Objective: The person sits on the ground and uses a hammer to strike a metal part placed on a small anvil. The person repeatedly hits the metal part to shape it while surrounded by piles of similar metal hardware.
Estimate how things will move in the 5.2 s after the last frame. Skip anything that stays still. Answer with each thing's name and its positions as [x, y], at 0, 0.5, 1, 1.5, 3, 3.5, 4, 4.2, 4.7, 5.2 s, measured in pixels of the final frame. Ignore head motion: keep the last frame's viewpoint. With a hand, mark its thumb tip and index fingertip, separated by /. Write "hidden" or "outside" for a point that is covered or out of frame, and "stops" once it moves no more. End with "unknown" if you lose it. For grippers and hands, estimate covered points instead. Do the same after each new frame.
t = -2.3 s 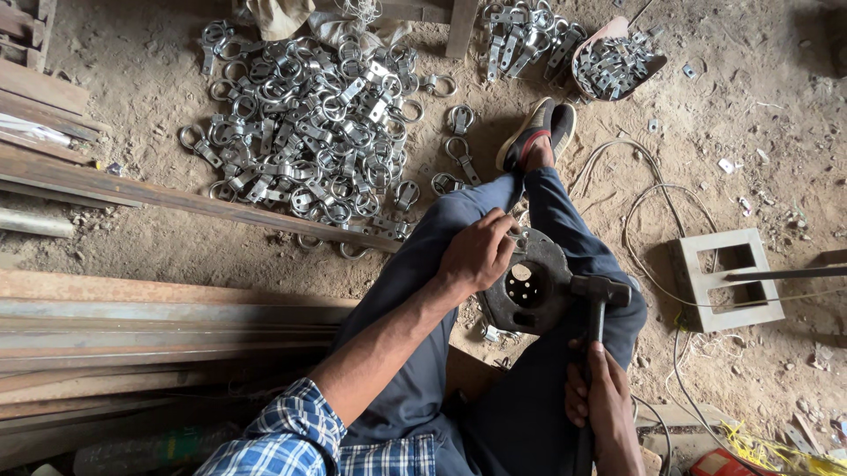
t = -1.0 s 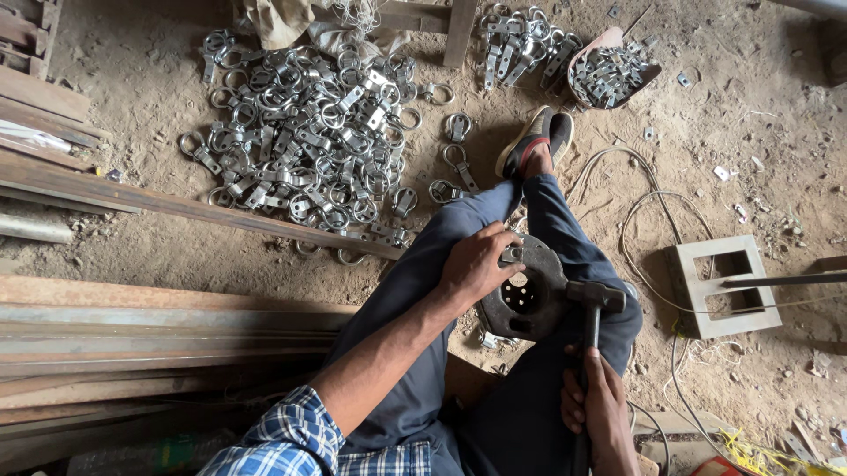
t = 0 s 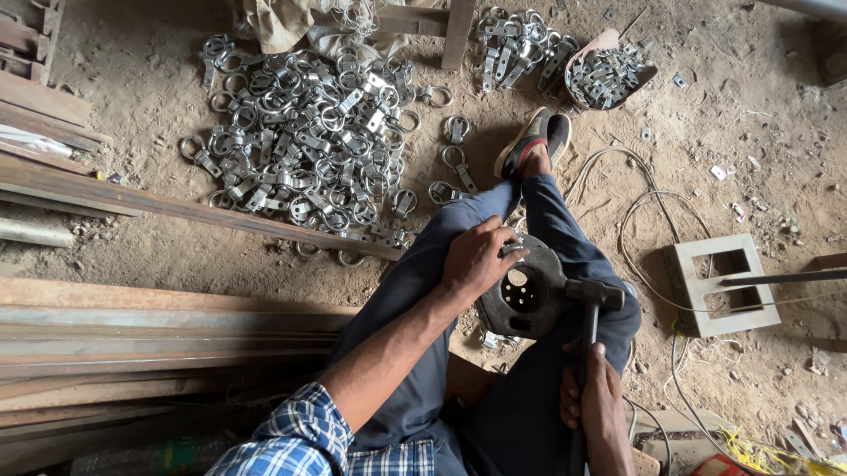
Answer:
hammer: [592, 323] [581, 320] [568, 320] [559, 270] [547, 340] [561, 335] [572, 334] [568, 333] [561, 331] [542, 289]
small silver metal bracket: [512, 247] [513, 251] [520, 255] [520, 255] [541, 189] [587, 125] [512, 239] [515, 248] [516, 258] [509, 253]
left hand: [529, 254]/[512, 240] [528, 265]/[520, 239] [481, 206]/[490, 205] [461, 197]/[477, 198] [556, 195]/[549, 183] [580, 144]/[573, 126] [507, 249]/[507, 237] [514, 252]/[515, 246] [518, 266]/[513, 242] [463, 215]/[477, 213]
right hand: [600, 345]/[563, 353] [565, 334]/[566, 360] [549, 345]/[578, 314] [537, 313]/[563, 270] [542, 385]/[559, 349] [557, 372]/[567, 340] [570, 365]/[584, 333] [564, 364]/[578, 332] [554, 367]/[571, 332] [532, 324]/[548, 279]

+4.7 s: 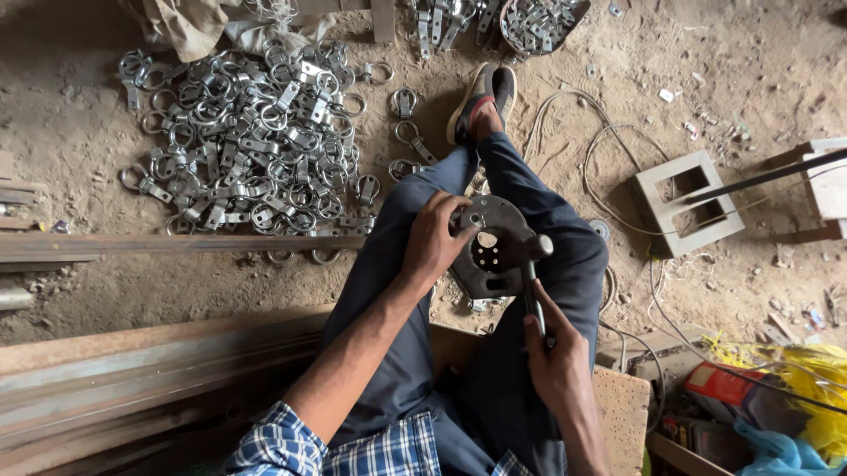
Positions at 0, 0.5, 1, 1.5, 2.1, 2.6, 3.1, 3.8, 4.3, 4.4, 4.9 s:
hammer: [529, 282] [499, 246] [534, 259] [556, 276] stops
small silver metal bracket: [470, 219] [463, 217] [457, 214] [455, 205] [459, 207] [468, 208] [467, 210] [477, 210] stops
left hand: [477, 226]/[467, 204] [412, 188]/[426, 182] [466, 214]/[457, 194] [463, 207]/[459, 201] [464, 208]/[462, 196] [464, 215]/[478, 200] [484, 223]/[469, 186] [491, 223]/[481, 188] [488, 225]/[480, 197] [488, 225]/[482, 193] [486, 227]/[479, 201]
right hand: [529, 317]/[539, 280] [497, 282]/[502, 234] [531, 300]/[543, 262] [554, 307]/[568, 275] [548, 306]/[564, 275] [551, 307]/[564, 275] [554, 308]/[567, 277] [558, 308]/[570, 276] [552, 311]/[568, 276] stops

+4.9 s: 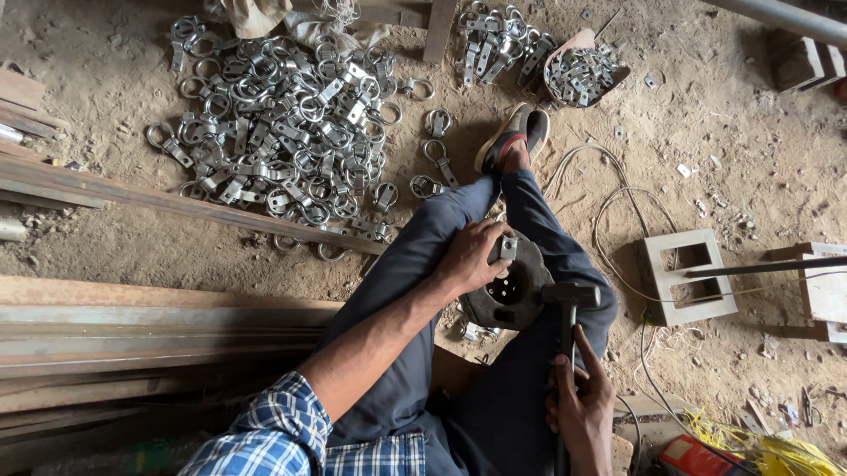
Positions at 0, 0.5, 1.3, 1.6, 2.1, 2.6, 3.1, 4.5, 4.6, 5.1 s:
hammer: [568, 328] [571, 330] [531, 272] [559, 295] [583, 338] [572, 323] [570, 318] [572, 318] [568, 320] [583, 283]
small silver metal bracket: [507, 247] [513, 249] [515, 250] [516, 250] [527, 256] [518, 251] [508, 246] [506, 247] stops
left hand: [510, 263]/[509, 236] [507, 250]/[514, 215] [475, 220]/[484, 185] [513, 258]/[520, 234] [519, 269]/[524, 239] [510, 262]/[511, 235] [505, 267]/[514, 226] [504, 255]/[512, 224] [495, 238]/[506, 215] [466, 213]/[483, 195]
right hand: [558, 358]/[580, 327] [559, 359]/[582, 328] [519, 313]/[527, 265] [548, 329]/[564, 295] [570, 362]/[588, 336] [558, 358]/[569, 330] [562, 348]/[580, 320] [560, 349]/[583, 322] [557, 353]/[581, 324] [558, 326]/[587, 290]

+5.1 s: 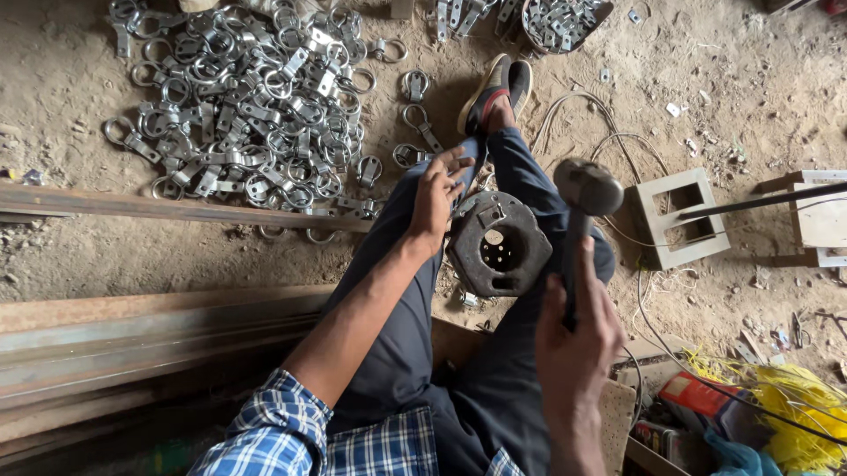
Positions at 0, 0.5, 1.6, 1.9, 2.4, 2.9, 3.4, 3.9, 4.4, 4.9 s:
hammer: [578, 235] [506, 241] [549, 268] [547, 263] [543, 262] [540, 268] [521, 311] [486, 333] [488, 328] [483, 333]
left hand: [448, 173]/[463, 151] [449, 171]/[463, 159] outside [561, 167]/[543, 153] [516, 191]/[509, 188] [514, 185]/[505, 185] [514, 180]/[506, 181] [511, 186]/[501, 187] [511, 226]/[505, 177] [510, 227]/[503, 178]
right hand: [556, 284]/[583, 242] [498, 277]/[519, 236] [546, 302]/[559, 272] [545, 296]/[559, 267] [537, 293]/[556, 263] [531, 301]/[551, 268] [523, 345]/[531, 311] [503, 341]/[503, 354] [511, 346]/[509, 364] [508, 364]/[504, 386]

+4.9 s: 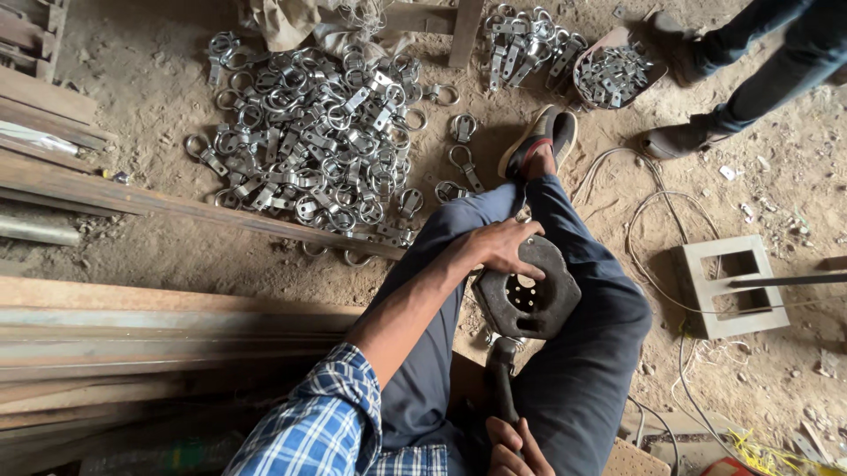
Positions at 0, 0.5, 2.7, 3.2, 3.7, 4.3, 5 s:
hammer: [502, 386] [515, 385] hidden hidden hidden outside outside
dark hexagonal anvil block: [527, 288] [528, 280] [541, 282] [533, 282] [527, 274] [485, 268] [501, 289]
left hand: [540, 280]/[538, 230] [539, 264]/[544, 234] [545, 255]/[520, 229] [543, 251]/[518, 236] [526, 233]/[513, 235] [479, 227]/[472, 231] [486, 305]/[490, 252]
right hand: [525, 424]/[519, 447] [531, 443]/[516, 405] unknown

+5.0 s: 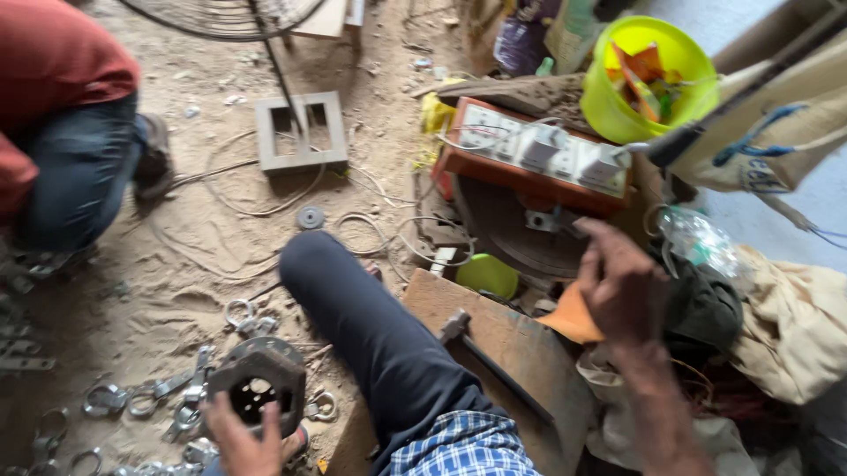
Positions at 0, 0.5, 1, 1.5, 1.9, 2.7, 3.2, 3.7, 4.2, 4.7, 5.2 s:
dark hexagonal anvil block: [257, 389] [262, 376] [268, 366] [260, 381] stops
dark steel bolt: hidden hidden hidden [269, 396] [288, 392] [302, 404] [337, 393] [317, 353] [311, 363] [314, 361] [311, 348]
left hand: [272, 405]/[214, 394] [322, 387]/[268, 373] [320, 382]/[282, 363] [389, 410]/[386, 406] [383, 415]/[379, 413] [347, 411]/[333, 421] [340, 397]/[315, 394] [316, 392]/[293, 379] [300, 375]/[293, 371] [303, 373]/[298, 373] [309, 370]/[302, 370]

